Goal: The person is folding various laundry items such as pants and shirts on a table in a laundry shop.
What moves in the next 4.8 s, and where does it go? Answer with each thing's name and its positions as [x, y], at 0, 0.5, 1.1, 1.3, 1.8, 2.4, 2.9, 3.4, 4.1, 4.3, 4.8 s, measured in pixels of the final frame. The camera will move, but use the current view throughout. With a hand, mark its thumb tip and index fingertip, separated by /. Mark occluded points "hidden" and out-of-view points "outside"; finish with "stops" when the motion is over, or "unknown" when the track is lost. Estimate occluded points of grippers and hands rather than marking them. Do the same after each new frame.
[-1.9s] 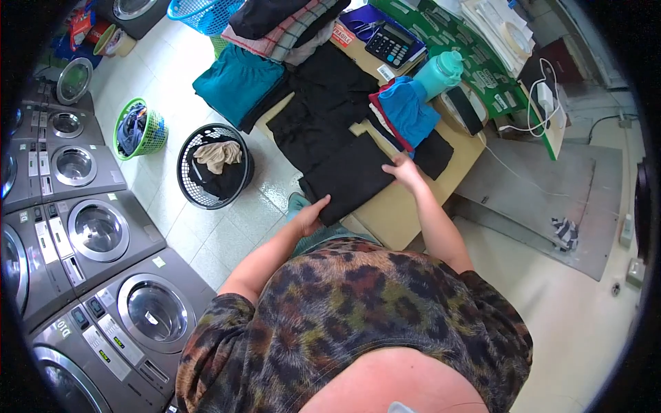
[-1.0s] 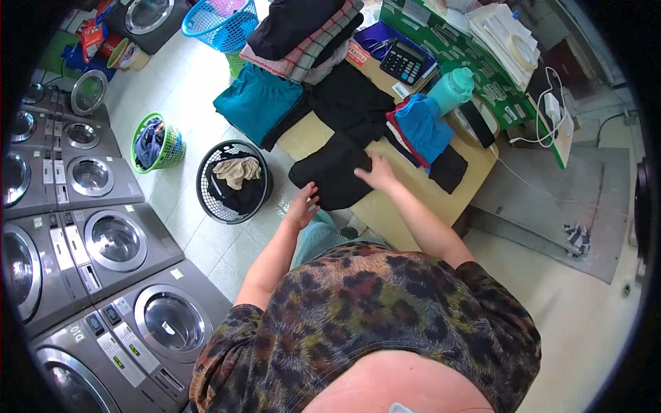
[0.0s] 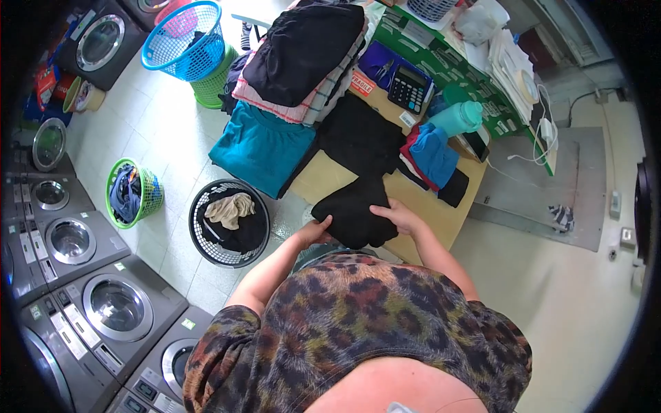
black pants: [355, 212] [371, 201] [368, 218] [370, 215] [367, 222] [364, 221] [363, 225] [363, 225] [363, 225] [363, 225] hidden
stack of folded black clothes: [360, 135] [360, 135] [360, 135] [360, 135] [360, 135] [360, 135] [362, 136] [364, 134] [396, 157] [409, 188] [385, 218]
left hand: [331, 214]/[331, 224] [338, 192]/[360, 206] [352, 213]/[349, 205] [355, 209]/[355, 200] [351, 221]/[345, 206] [336, 153]/[321, 153] [328, 131]/[330, 143] [332, 131]/[334, 134] [347, 150]/[355, 145] [362, 184]/[370, 177] [353, 223]/[348, 216]
right hand: [373, 207]/[369, 203] [411, 205]/[401, 194] [398, 228]/[400, 223] [405, 223]/[408, 214] [401, 240]/[414, 230] [379, 198]/[387, 192] [381, 149]/[374, 156] [380, 148]/[378, 147] [413, 173]/[414, 164] [425, 205]/[427, 193] [401, 231]/[400, 222]

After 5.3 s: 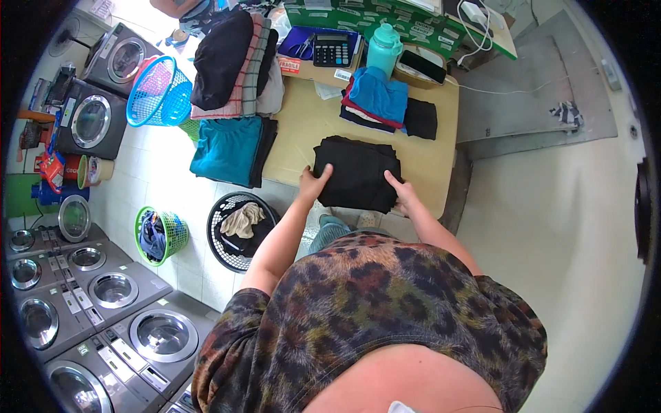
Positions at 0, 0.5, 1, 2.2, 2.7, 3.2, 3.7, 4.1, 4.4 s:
stack of folded black clothes: [356, 172] [355, 173] [312, 143] [306, 102] [304, 107] stops
left hand: [328, 166]/[311, 168] [336, 167]/[331, 168] [294, 137]/[290, 139] [308, 112]/[306, 86] [313, 131]/[308, 101] [314, 250]/[309, 249] [298, 248]/[293, 252] [257, 230]/[252, 234] [241, 221]/[240, 226]
right hand: [387, 174]/[394, 176] [380, 172]/[382, 176] [331, 135]/[338, 136] [312, 119]/[313, 94] [329, 137]/[320, 109] [366, 185]/[347, 180] [309, 182]/[302, 173] stops

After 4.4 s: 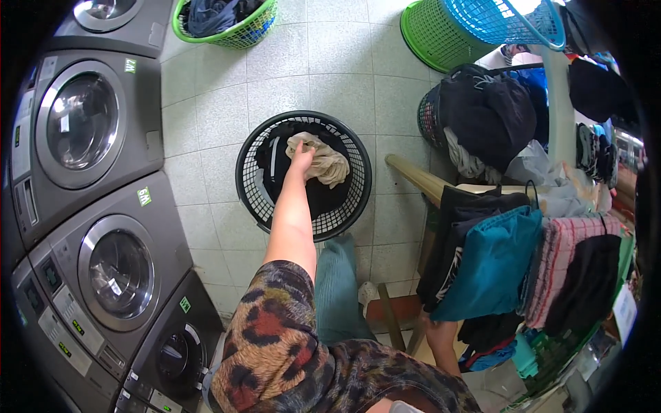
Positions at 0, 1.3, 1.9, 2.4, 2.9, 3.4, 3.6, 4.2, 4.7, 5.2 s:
beige ribbed shirt: [320, 159] [457, 411] outside outside outside [446, 384] [438, 345] [434, 327] [428, 341] [415, 347]
left hand: [308, 147]/[297, 140] outside outside outside outside [424, 351]/[440, 352] [392, 300]/[408, 294] [454, 282]/[464, 262] [450, 318]/[442, 315] [431, 312]/[442, 306]
right hand: [426, 318]/[431, 309] [450, 398]/[458, 393] outside outside outside [495, 376]/[510, 373] [471, 353]/[486, 349] [413, 355]/[420, 359] [409, 359]/[410, 356] [409, 364]/[414, 366]

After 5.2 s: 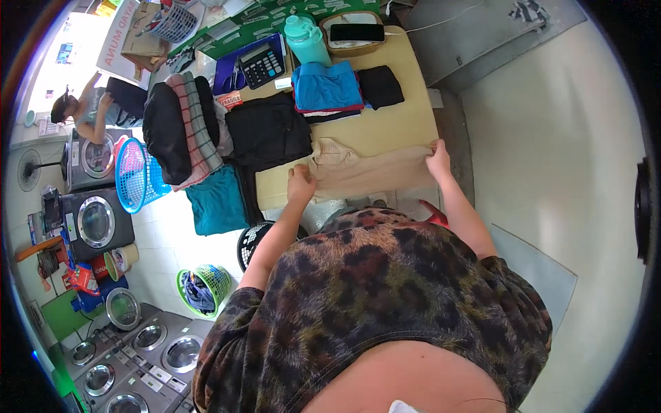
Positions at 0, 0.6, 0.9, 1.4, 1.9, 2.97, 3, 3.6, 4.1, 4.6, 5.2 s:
beige ribbed shirt: [367, 172] [370, 173] [369, 172] [371, 171] [369, 164] [376, 180] [375, 179] [372, 163] stops
left hand: [312, 177]/[306, 167] [315, 153]/[312, 150] [314, 136]/[306, 144] [312, 160]/[304, 157] [299, 154]/[295, 151] [316, 181]/[315, 184] [313, 180]/[312, 184] [314, 171]/[304, 159] [318, 192]/[321, 182] [323, 185]/[319, 185] [318, 185]/[316, 180]
right hand: [427, 154]/[432, 145] [424, 150]/[428, 137] [421, 150]/[423, 138] [429, 144]/[428, 139] [432, 124]/[430, 124] [431, 169]/[426, 156] [431, 168]/[426, 153] [429, 143]/[422, 125] [368, 184]/[356, 183] [364, 185]/[349, 180] [364, 184]/[362, 180]

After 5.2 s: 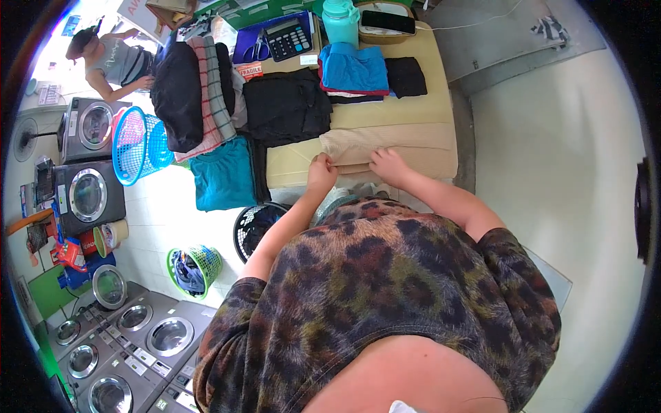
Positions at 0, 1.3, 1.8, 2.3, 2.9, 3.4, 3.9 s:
beige ribbed shirt: [390, 148] [390, 153] [389, 158] [388, 162] [389, 164] [388, 156] [388, 155]
left hand: [331, 167]/[330, 161] [341, 199]/[334, 198] [352, 198]/[346, 190] [346, 212]/[346, 211] [343, 199]/[342, 204] [329, 163]/[331, 159] [333, 165]/[330, 165]
right hand: [378, 171]/[376, 166] [447, 178]/[454, 178] [438, 183]/[447, 171] [436, 189]/[438, 185] [443, 185]/[443, 183] [447, 156]/[445, 155] [446, 156]/[448, 152]

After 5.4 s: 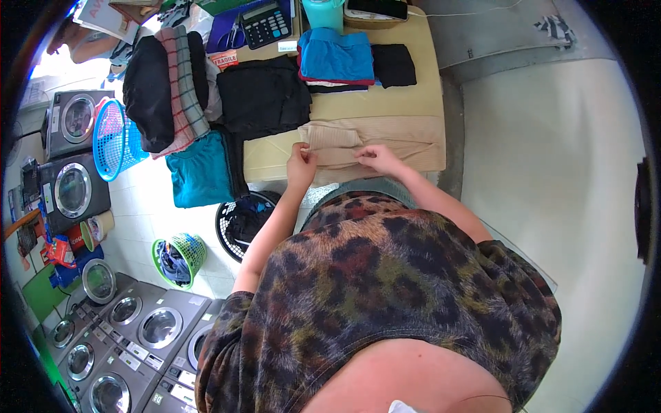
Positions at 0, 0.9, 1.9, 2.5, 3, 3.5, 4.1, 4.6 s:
left hand: [316, 155]/[307, 149] [310, 146]/[303, 141] [314, 154]/[306, 160] [317, 144]/[309, 143] [315, 140]/[312, 139] [311, 137]/[307, 136] [339, 165]/[341, 148] [316, 159]/[309, 150]
right hand: [358, 161]/[356, 157] [426, 139]/[426, 137] [430, 140]/[430, 138] [359, 144]/[357, 139] [360, 146]/[357, 145] [361, 143]/[358, 137] [430, 139]/[449, 136] [433, 137]/[445, 131]

